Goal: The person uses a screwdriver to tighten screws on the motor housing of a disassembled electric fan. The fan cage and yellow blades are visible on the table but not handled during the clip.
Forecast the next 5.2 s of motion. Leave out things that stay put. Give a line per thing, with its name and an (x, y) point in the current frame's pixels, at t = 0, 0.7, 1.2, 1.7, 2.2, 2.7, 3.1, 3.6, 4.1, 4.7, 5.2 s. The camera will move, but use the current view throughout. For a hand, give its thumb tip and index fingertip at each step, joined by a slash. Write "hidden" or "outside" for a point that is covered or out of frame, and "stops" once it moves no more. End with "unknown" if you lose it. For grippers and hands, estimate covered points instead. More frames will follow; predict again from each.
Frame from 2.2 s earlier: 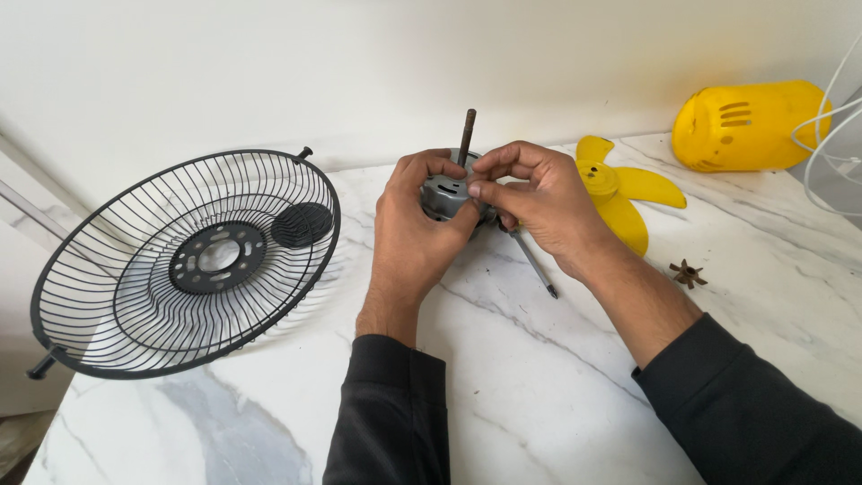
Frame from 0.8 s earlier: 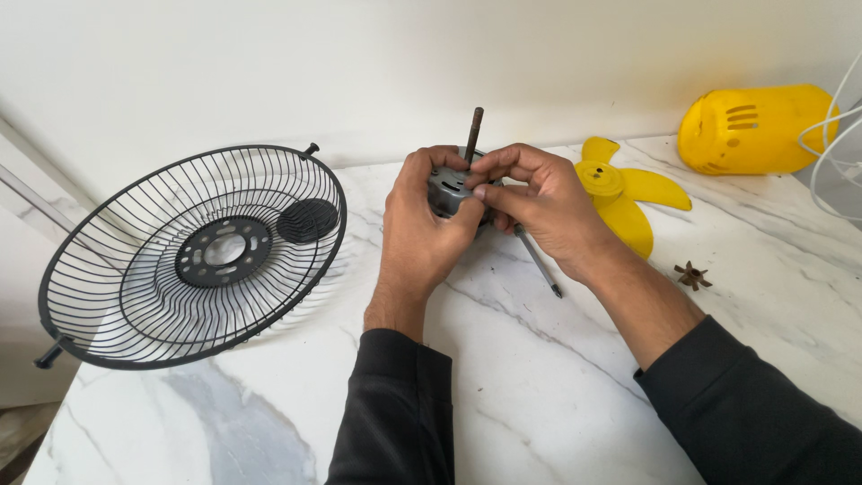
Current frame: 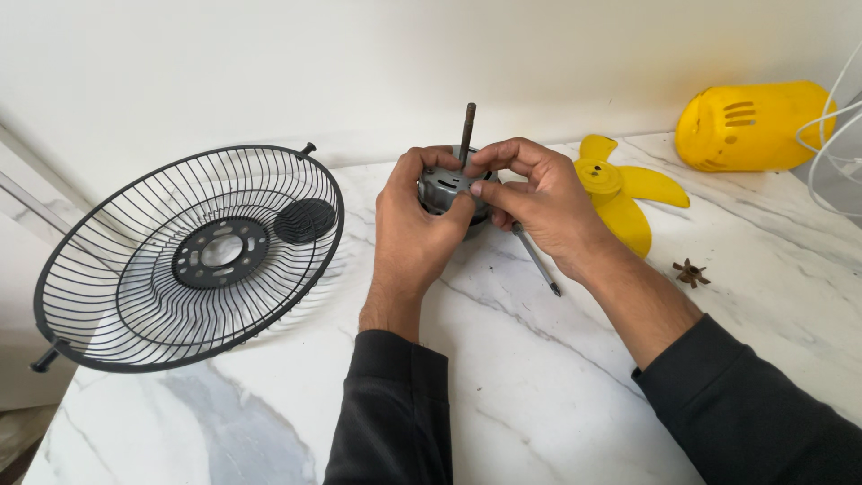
grey metal fan motor with shaft: (451, 189) (461, 184) (463, 181) (466, 182) (462, 179) (461, 179) (463, 179) (465, 181) (467, 181) (479, 179) (482, 177)
left hand: (464, 195)/(452, 169) (472, 187)/(456, 159) (473, 185)/(461, 165) (476, 185)/(458, 165) (478, 181)/(459, 166) (476, 180)/(460, 170) (480, 178)/(461, 170) (474, 178)/(459, 167) (485, 172)/(462, 161) (488, 180)/(480, 171) (488, 188)/(490, 172)
right hand: (479, 191)/(474, 169) (487, 184)/(487, 169) (488, 179)/(490, 166) (493, 194)/(488, 171) (493, 193)/(496, 169) (490, 191)/(494, 166) (491, 188)/(493, 167) (491, 191)/(492, 171) (498, 187)/(498, 168) (506, 184)/(505, 157) (537, 151)/(544, 131)

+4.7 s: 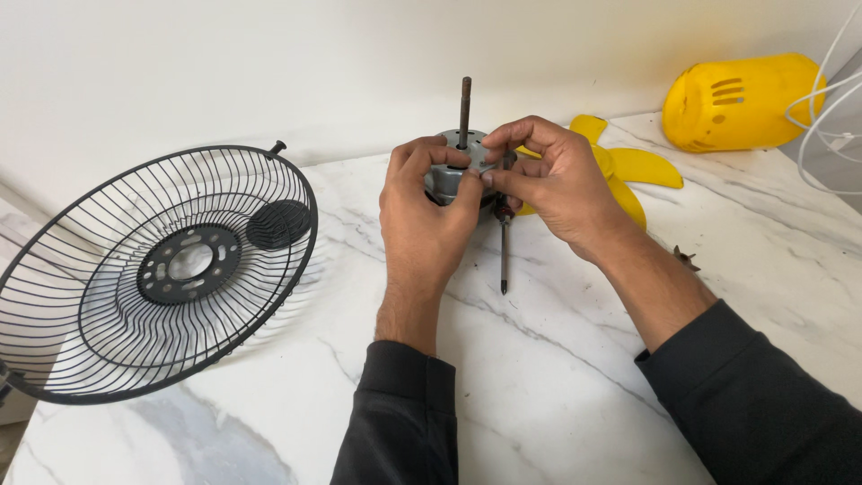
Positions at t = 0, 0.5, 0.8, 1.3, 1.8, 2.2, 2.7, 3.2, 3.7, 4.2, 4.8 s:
red and black screwdriver: (506, 220) (506, 220) (506, 220) (507, 218) (514, 222) (537, 210) (547, 174) (560, 110) (550, 119) (554, 119) (551, 52)
left hand: (472, 174)/(462, 165) (472, 182)/(473, 165) (489, 183)/(471, 166) (468, 184)/(465, 163) (470, 184)/(463, 166) (476, 187)/(463, 169) (477, 197)/(455, 163) (485, 193)/(463, 176) (487, 197)/(460, 168) (487, 190)/(459, 165) (479, 189)/(450, 163)
right hand: (490, 177)/(488, 149) (521, 141)/(527, 120) (520, 170)/(517, 155) (506, 190)/(500, 171) (498, 218)/(510, 158) (510, 207)/(518, 150) (535, 156)/(538, 133) (562, 92)/(584, 60) (542, 109)/(567, 63) (528, 140)/(543, 109) (524, 81)/(573, 2)

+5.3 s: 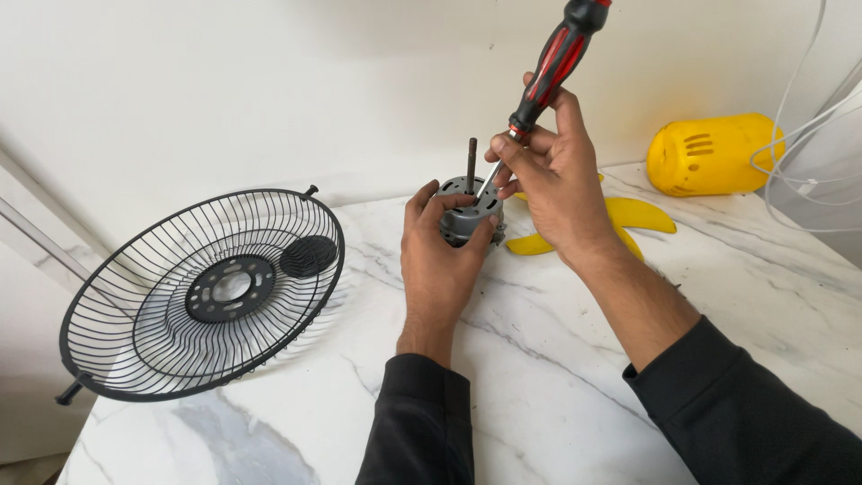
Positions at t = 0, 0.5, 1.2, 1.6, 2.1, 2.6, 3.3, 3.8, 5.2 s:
red and black screwdriver: (528, 110) (522, 118) (518, 121) (523, 117) (524, 114) (518, 114) (516, 119) (526, 120) (496, 128)
left hand: (494, 219)/(471, 202) (499, 217)/(468, 198) (493, 207)/(482, 209) (507, 225)/(480, 207) (503, 227)/(481, 211) (489, 217)/(479, 215) (484, 216)/(481, 215) (485, 214)/(482, 206) (485, 224)/(478, 218)
right hand: (499, 140)/(529, 79) (494, 144)/(520, 85) (490, 146)/(518, 93) (503, 133)/(514, 85) (507, 130)/(517, 98) (515, 129)/(518, 90) (508, 149)/(496, 136) (498, 156)/(515, 141) (485, 170)/(495, 143)

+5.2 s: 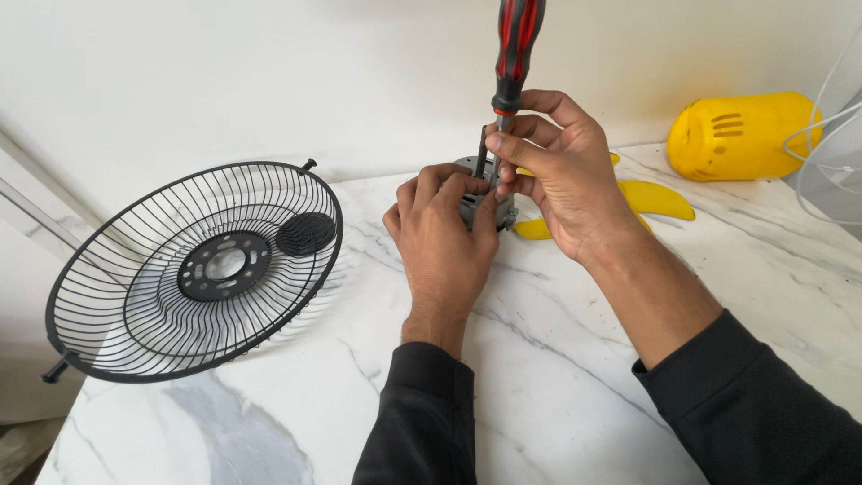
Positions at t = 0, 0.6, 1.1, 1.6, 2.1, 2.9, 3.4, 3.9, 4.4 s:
red and black screwdriver: (508, 94) (515, 94) (517, 97) (525, 93) (527, 90) (518, 91) stops
right hand: (494, 141)/(506, 111) (492, 139)/(507, 115) (500, 132)/(506, 103) (509, 109)/(528, 94) (513, 102)/(521, 87) (510, 108)/(509, 94) (508, 102)/(516, 86) (496, 109)/(509, 97) (500, 107)/(508, 99)

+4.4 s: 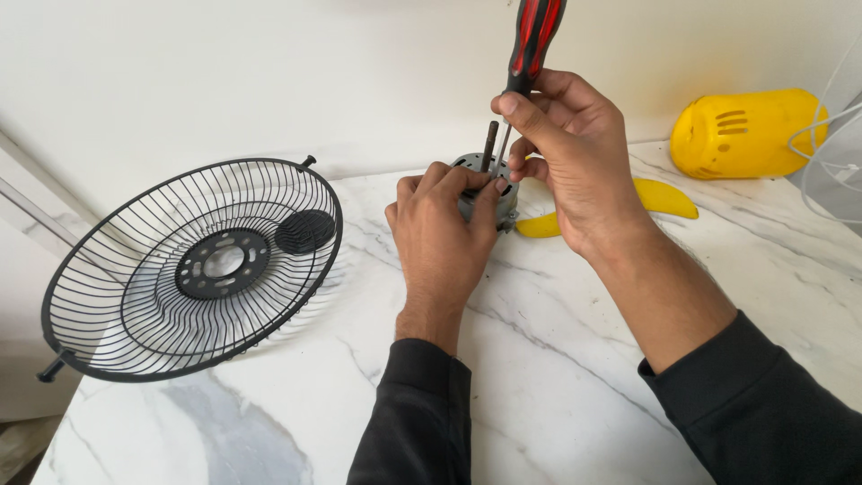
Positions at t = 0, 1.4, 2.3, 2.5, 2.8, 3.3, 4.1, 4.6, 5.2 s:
right hand: (502, 102)/(509, 93) (506, 101)/(529, 71) (505, 99)/(534, 80) (504, 100)/(533, 83) (499, 108)/(527, 91) (504, 102)/(517, 85) (523, 94)/(521, 75) (519, 99)/(517, 80) (511, 94)/(532, 75)

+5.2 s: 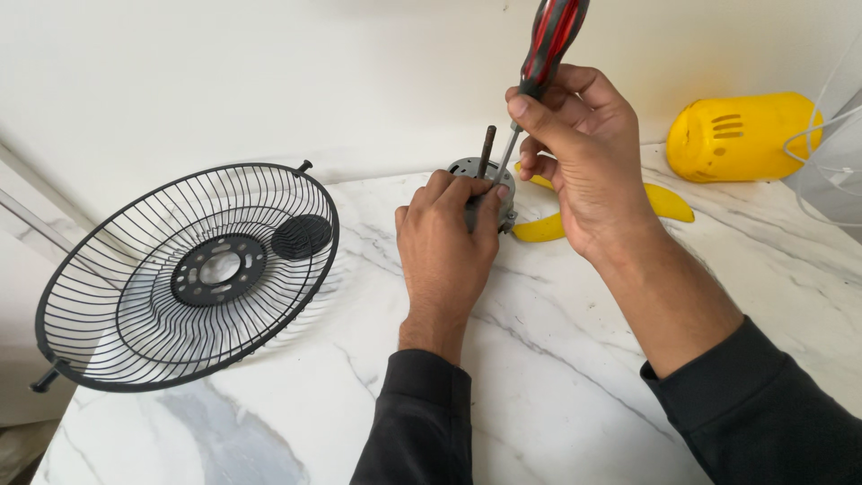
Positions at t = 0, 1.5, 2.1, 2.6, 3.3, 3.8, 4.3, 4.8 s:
red and black screwdriver: (531, 86) (528, 90) (520, 87) (525, 87) (514, 88) (513, 89) (507, 91) (489, 95)
left hand: (500, 194)/(489, 198) (495, 195)/(485, 188) (488, 190)/(484, 183) (484, 187)/(480, 190) (476, 185)/(471, 190) (477, 183)/(472, 183) (480, 185)/(473, 177) (478, 185)/(469, 170)
right hand: (514, 101)/(535, 81) (527, 107)/(549, 68) (523, 100)/(541, 69) (517, 109)/(532, 73) (501, 110)/(528, 75) (503, 109)/(530, 74) (496, 117)/(522, 77) (485, 126)/(504, 94)

